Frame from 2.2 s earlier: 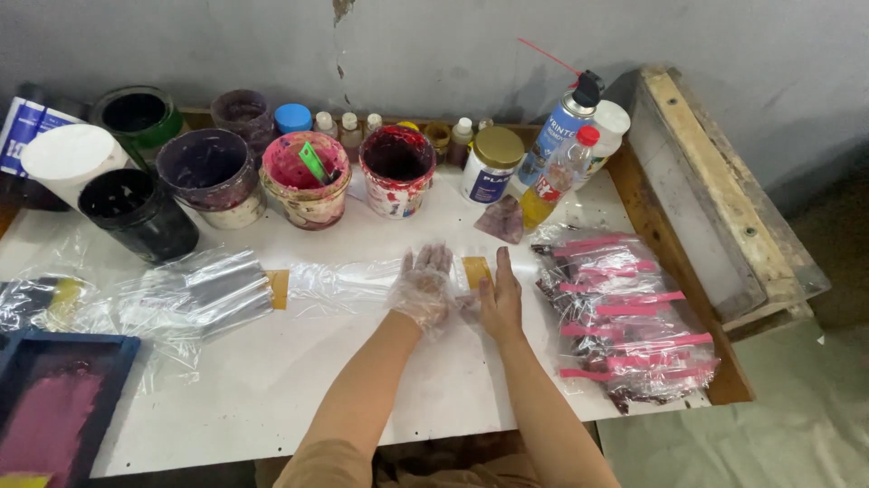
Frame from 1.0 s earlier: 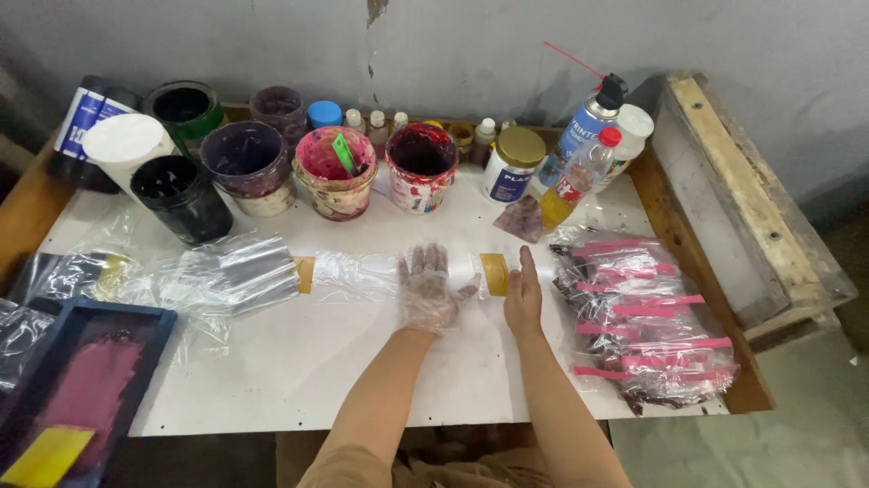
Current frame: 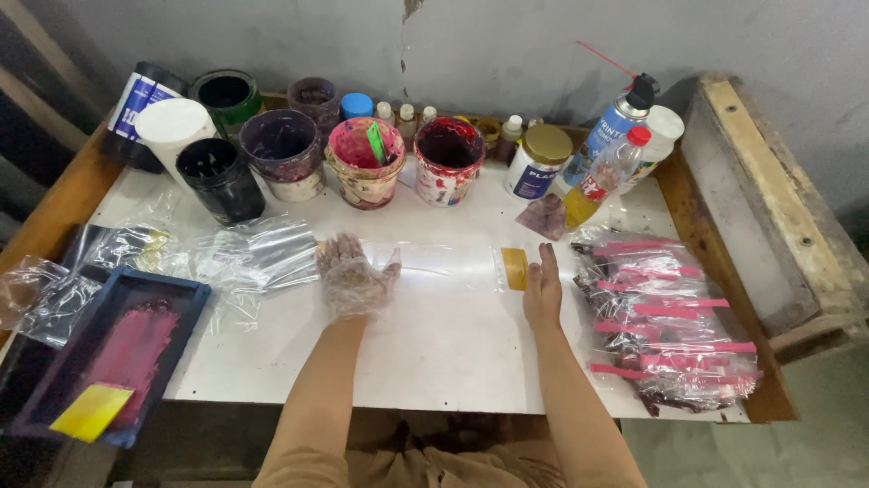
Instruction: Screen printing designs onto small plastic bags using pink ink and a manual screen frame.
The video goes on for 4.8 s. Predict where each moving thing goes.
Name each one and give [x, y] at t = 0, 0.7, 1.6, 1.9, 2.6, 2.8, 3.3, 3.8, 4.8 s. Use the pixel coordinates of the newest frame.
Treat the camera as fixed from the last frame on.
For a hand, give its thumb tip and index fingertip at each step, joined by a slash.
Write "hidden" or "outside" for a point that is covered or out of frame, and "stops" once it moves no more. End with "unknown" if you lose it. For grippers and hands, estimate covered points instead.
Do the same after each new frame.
left hand: [397, 259]/[351, 235] [411, 263]/[368, 230] [515, 309]/[519, 267] [504, 323]/[491, 266] [415, 284]/[366, 252] [437, 281]/[390, 244] [479, 299]/[451, 250] [457, 279]/[417, 233] [439, 293]/[407, 247]
right hand: [534, 263]/[542, 246] [513, 265]/[517, 258] [527, 270]/[523, 263] [525, 267]/[522, 262] [520, 269]/[521, 263] [521, 269]/[522, 263] [523, 270]/[524, 265] [523, 269]/[525, 264] [479, 274]/[487, 257]

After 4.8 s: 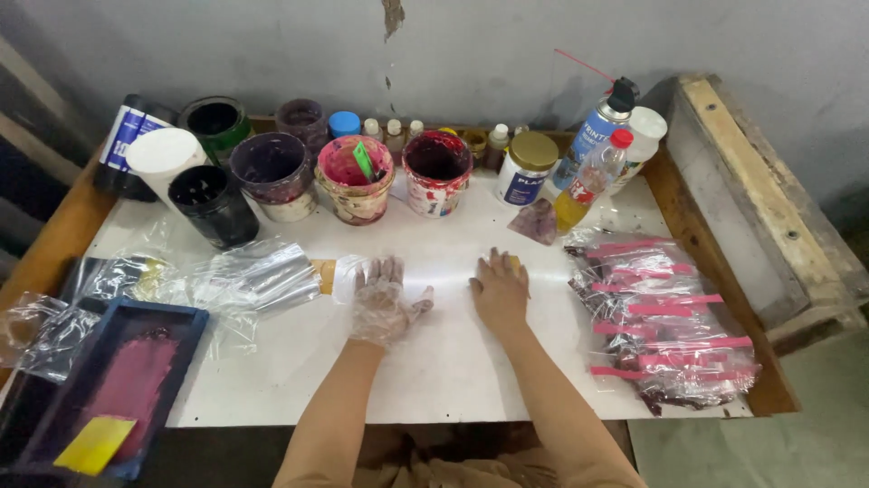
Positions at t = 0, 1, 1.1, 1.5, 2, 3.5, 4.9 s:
left hand: [434, 300]/[400, 257] [433, 289]/[400, 253] [421, 280]/[385, 245] [398, 277]/[359, 244] [385, 287]/[340, 255] [396, 285]/[360, 244] [499, 290]/[489, 242]
right hand: [473, 279]/[480, 262] [435, 275]/[465, 253] [434, 275]/[464, 253] [432, 273]/[462, 251] [430, 273]/[460, 252] [443, 265]/[463, 246] [516, 261]/[522, 243]

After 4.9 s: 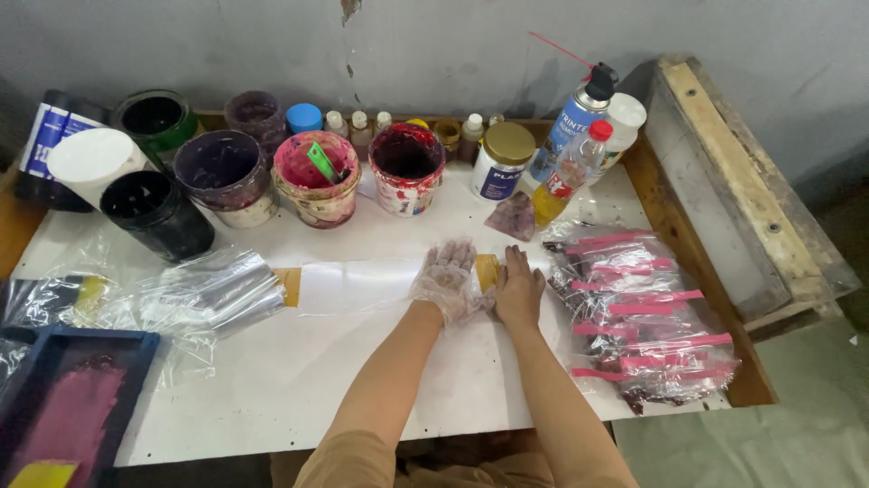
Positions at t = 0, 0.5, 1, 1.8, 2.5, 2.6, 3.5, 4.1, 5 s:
left hand: [487, 302]/[474, 250] [486, 325]/[485, 270] [495, 341]/[501, 296] [471, 307]/[452, 257] [368, 299]/[318, 259] [360, 295]/[305, 259] [382, 319]/[331, 283] [381, 299]/[337, 263] [411, 305]/[367, 262]

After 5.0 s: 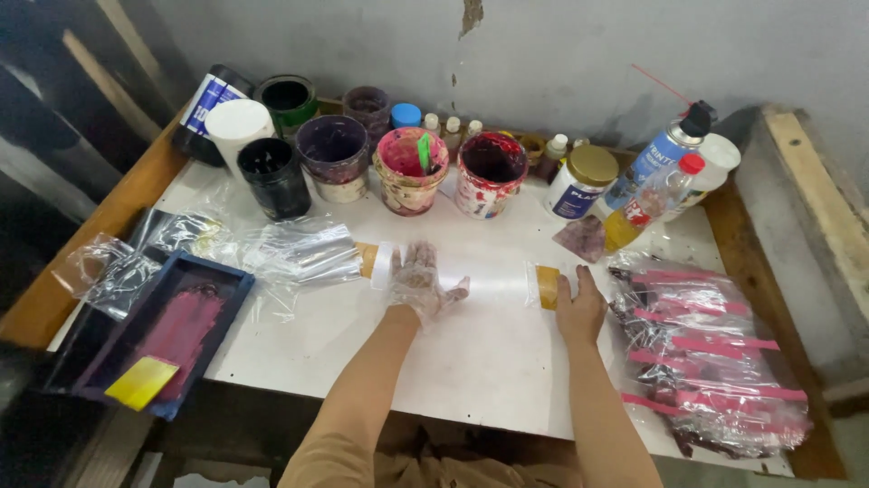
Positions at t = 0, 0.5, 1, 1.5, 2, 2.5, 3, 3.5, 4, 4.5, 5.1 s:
left hand: [468, 292]/[434, 247] [539, 327]/[515, 269] [547, 323]/[536, 268] [558, 356]/[557, 297] [538, 324]/[534, 276] [467, 286]/[436, 240] [438, 274]/[408, 230] [433, 297]/[403, 248] [432, 299]/[412, 276] [437, 293]/[414, 259] [424, 293]/[415, 267]
right hand: [562, 278]/[580, 267] [574, 284]/[582, 269] [571, 286]/[578, 270] [575, 283]/[582, 269] [550, 282]/[553, 276] [547, 283]/[552, 275] [548, 282]/[554, 275] [548, 281]/[555, 273] [556, 279]/[561, 273] [560, 278]/[566, 270] [531, 262]/[535, 265]

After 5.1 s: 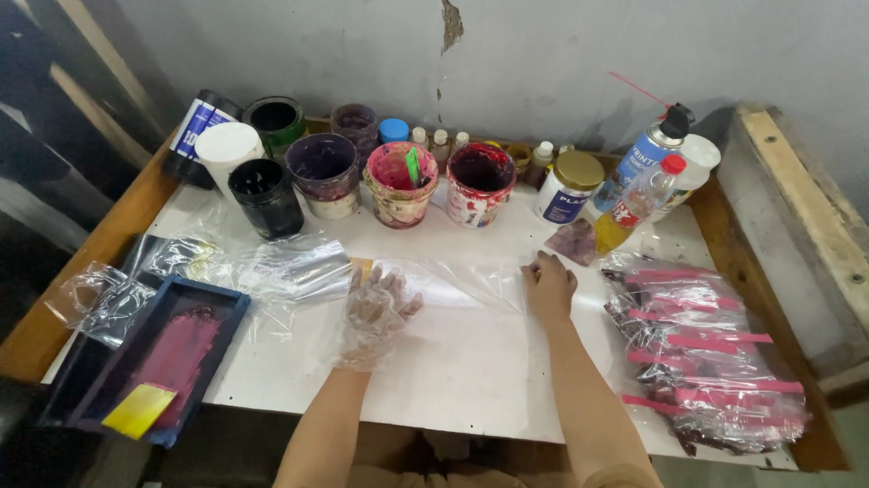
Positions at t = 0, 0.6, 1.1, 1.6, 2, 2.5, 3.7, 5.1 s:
left hand: [421, 303]/[410, 278] [388, 276]/[384, 278] [386, 253]/[381, 255] [389, 244]/[384, 246] [384, 248]/[386, 234] [387, 243]/[381, 234] [467, 305]/[445, 269] [557, 326]/[534, 277]
right hand: [525, 267]/[530, 270] [530, 269]/[534, 269] [535, 272]/[537, 268] [536, 270]/[540, 264] [536, 274]/[540, 267] [538, 273]/[544, 260] [489, 292]/[513, 275] [558, 284]/[574, 273]

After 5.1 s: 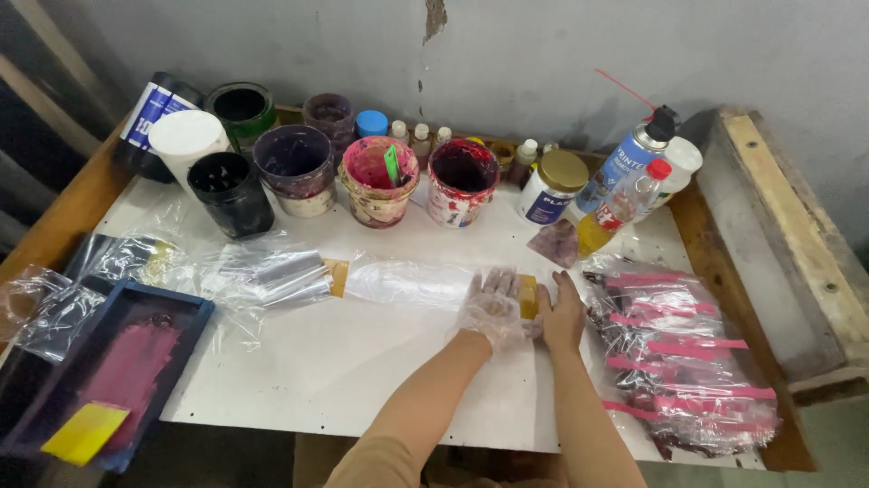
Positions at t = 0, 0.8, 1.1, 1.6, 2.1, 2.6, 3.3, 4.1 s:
blue screen frame with pink ink and yellow squeegee: [119, 374] [119, 374] [119, 374] [119, 374] [119, 374] [119, 374] [131, 360] [134, 334]
left hand: [540, 329]/[517, 278] [404, 288]/[366, 249] [424, 304]/[395, 261] [417, 294]/[381, 257] [413, 287]/[381, 257] [337, 274]/[325, 264] [34, 403]/[45, 393] [87, 388]/[72, 379]
right hand: [541, 285]/[556, 273] [533, 284]/[548, 272] [488, 296]/[495, 276] [484, 294]/[499, 273] [493, 297]/[505, 269] [434, 276]/[436, 256] [194, 365]/[196, 352] [195, 363]/[184, 334]

